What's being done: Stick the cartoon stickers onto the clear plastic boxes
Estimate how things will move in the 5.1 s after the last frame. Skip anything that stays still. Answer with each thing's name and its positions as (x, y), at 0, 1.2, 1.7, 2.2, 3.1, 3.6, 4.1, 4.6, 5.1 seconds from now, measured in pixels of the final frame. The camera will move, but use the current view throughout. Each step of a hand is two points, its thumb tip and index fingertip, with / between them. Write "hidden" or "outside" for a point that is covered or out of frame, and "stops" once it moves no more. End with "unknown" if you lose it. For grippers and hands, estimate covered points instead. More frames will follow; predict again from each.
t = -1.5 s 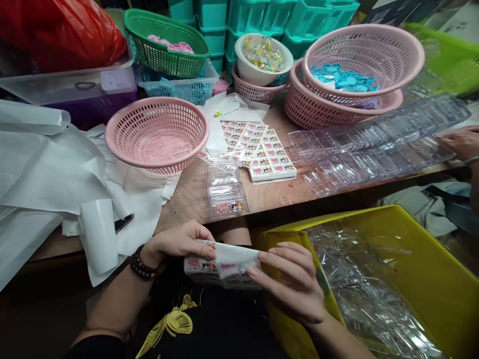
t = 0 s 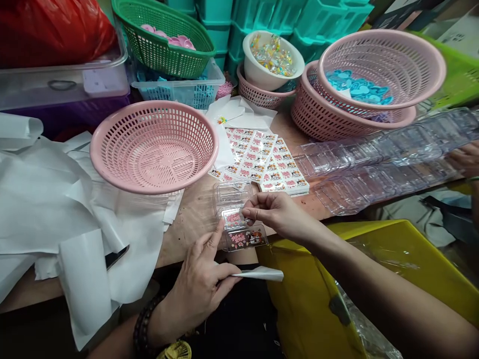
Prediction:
cartoon sticker sheet with white backing: (258, 273) (241, 294) (252, 322) (242, 320) (249, 264) (249, 262) (245, 270) (235, 275) (220, 313)
short row of clear plastic boxes: (239, 215) (239, 215) (239, 215) (239, 215) (239, 215) (239, 215) (239, 215) (231, 212) (253, 197)
cartoon cat sticker: hidden hidden hidden (241, 306) (235, 192) (235, 194) (235, 193) hidden hidden
left hand: (234, 272)/(240, 272) (234, 287)/(231, 266) (246, 294)/(246, 295) (248, 290)/(235, 293) (238, 240)/(235, 241) (244, 244)/(242, 240) (243, 240)/(241, 240) (224, 244)/(225, 249) (203, 283)/(203, 282)
right hand: (234, 213)/(246, 215) (254, 286)/(254, 278) (255, 298)/(250, 290) (276, 306)/(266, 336) (236, 189)/(246, 195) (237, 189)/(245, 194) (254, 187)/(253, 197) (237, 203)/(238, 188) (246, 208)/(237, 179)

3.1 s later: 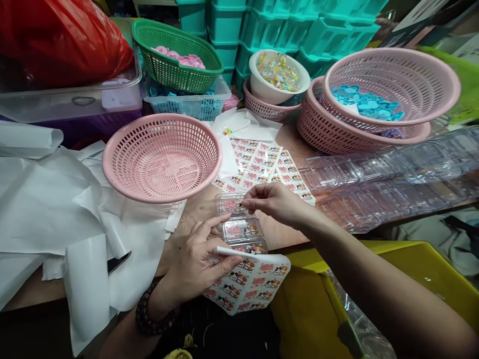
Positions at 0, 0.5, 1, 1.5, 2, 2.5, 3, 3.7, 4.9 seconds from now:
cartoon sticker sheet with white backing: (247, 280) (248, 277) (243, 286) (233, 291) (215, 331) (215, 307) (237, 327) (257, 294) (253, 271)
short row of clear plastic boxes: (241, 225) (241, 225) (241, 225) (232, 224) (255, 210) (237, 227) stops
cartoon cat sticker: hidden hidden hidden hidden hidden hidden hidden (256, 233) (236, 218)
left hand: (237, 254)/(234, 254) (243, 259)/(242, 253) (242, 254)/(241, 253) (223, 257)/(224, 262) (199, 297)/(200, 296) (187, 269)/(188, 269) (231, 297)/(223, 291) (231, 287)/(230, 285) (227, 268)/(225, 273)
right hand: (237, 202)/(247, 207) (238, 201)/(247, 207) (255, 200)/(255, 209) (237, 216)/(240, 199) (247, 221)/(238, 192) (235, 294)/(231, 254) (252, 309)/(256, 307) (267, 236)/(268, 231) (228, 212)/(238, 213)

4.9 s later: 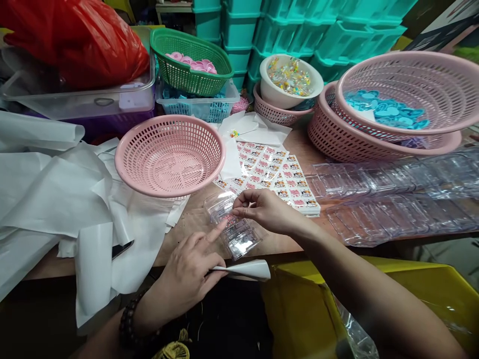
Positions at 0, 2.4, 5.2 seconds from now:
cartoon sticker sheet with white backing: (245, 270) outside (213, 328)
left hand: (220, 265)/(218, 270) outside (217, 311)/(224, 283)

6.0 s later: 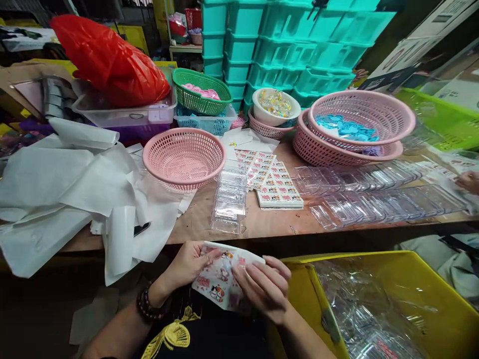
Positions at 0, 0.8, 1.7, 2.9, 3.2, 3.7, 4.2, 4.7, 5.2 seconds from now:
cartoon sticker sheet with white backing: (225, 275) (246, 259) (246, 249) (230, 242) (234, 252) (229, 270) (243, 220) stops
cartoon cat sticker: (228, 265) (236, 197) (238, 198) stops
cartoon cat sticker: hidden hidden hidden hidden hidden (243, 258) (239, 178) (237, 181) (236, 185)
left hand: (223, 253)/(224, 256) (231, 249)/(234, 254) (235, 239)/(238, 242) (218, 226)/(212, 225) (225, 242)/(225, 237) (224, 251)/(220, 252) (225, 213)/(230, 212) (224, 204)/(227, 203) (225, 205)/(227, 206)
right hand: (243, 266)/(232, 274) (235, 193)/(248, 200) (238, 195)/(249, 200) (249, 234)/(253, 232) (244, 238)/(249, 248) (258, 247)/(247, 247) (238, 172)/(247, 178) (235, 172)/(242, 180) (237, 180)/(240, 182)

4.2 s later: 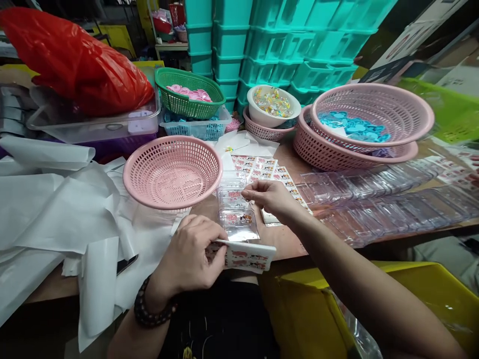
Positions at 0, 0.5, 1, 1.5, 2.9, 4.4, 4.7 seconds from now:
cartoon sticker sheet with white backing: (245, 255) (244, 245) (243, 247) (236, 254) (262, 254) (261, 263) (260, 261)
left hand: (222, 246)/(229, 244) (221, 229)/(224, 227) (223, 228)/(225, 229) (226, 246)/(228, 240) (242, 242)/(243, 241) (241, 247)/(241, 246) (242, 245)/(241, 245)
right hand: (236, 191)/(246, 194) (231, 189)/(241, 196) (235, 195)/(238, 196) (245, 246)/(245, 244) (236, 173)/(245, 175) (232, 178)/(240, 167) (236, 169)/(250, 181)

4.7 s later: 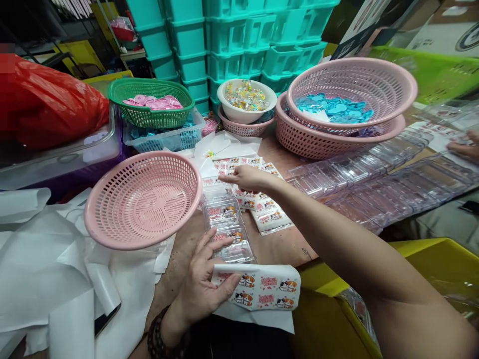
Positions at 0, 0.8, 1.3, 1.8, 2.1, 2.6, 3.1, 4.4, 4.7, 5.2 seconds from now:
cartoon sticker sheet with white backing: (257, 290) (243, 358) outside outside (259, 344) (255, 316) (260, 327) (264, 335) (264, 334) (260, 322)
cartoon cat sticker: hidden hidden hidden outside (256, 232) (236, 219) (262, 247) (227, 264) stops
left hand: (234, 272)/(233, 272) (222, 324)/(207, 289) outside (222, 348)/(224, 346) (236, 315)/(241, 316) (232, 299)/(243, 302) (232, 309)/(244, 308) (235, 314)/(246, 312) (236, 314)/(245, 311) (234, 308)/(244, 307)
right hand: (216, 179)/(234, 189) (262, 345)/(267, 310) outside outside (250, 251)/(251, 209) (234, 239)/(224, 207) (253, 257)/(256, 251) (228, 261)/(237, 258) (227, 260)/(236, 257) (226, 255)/(235, 258)

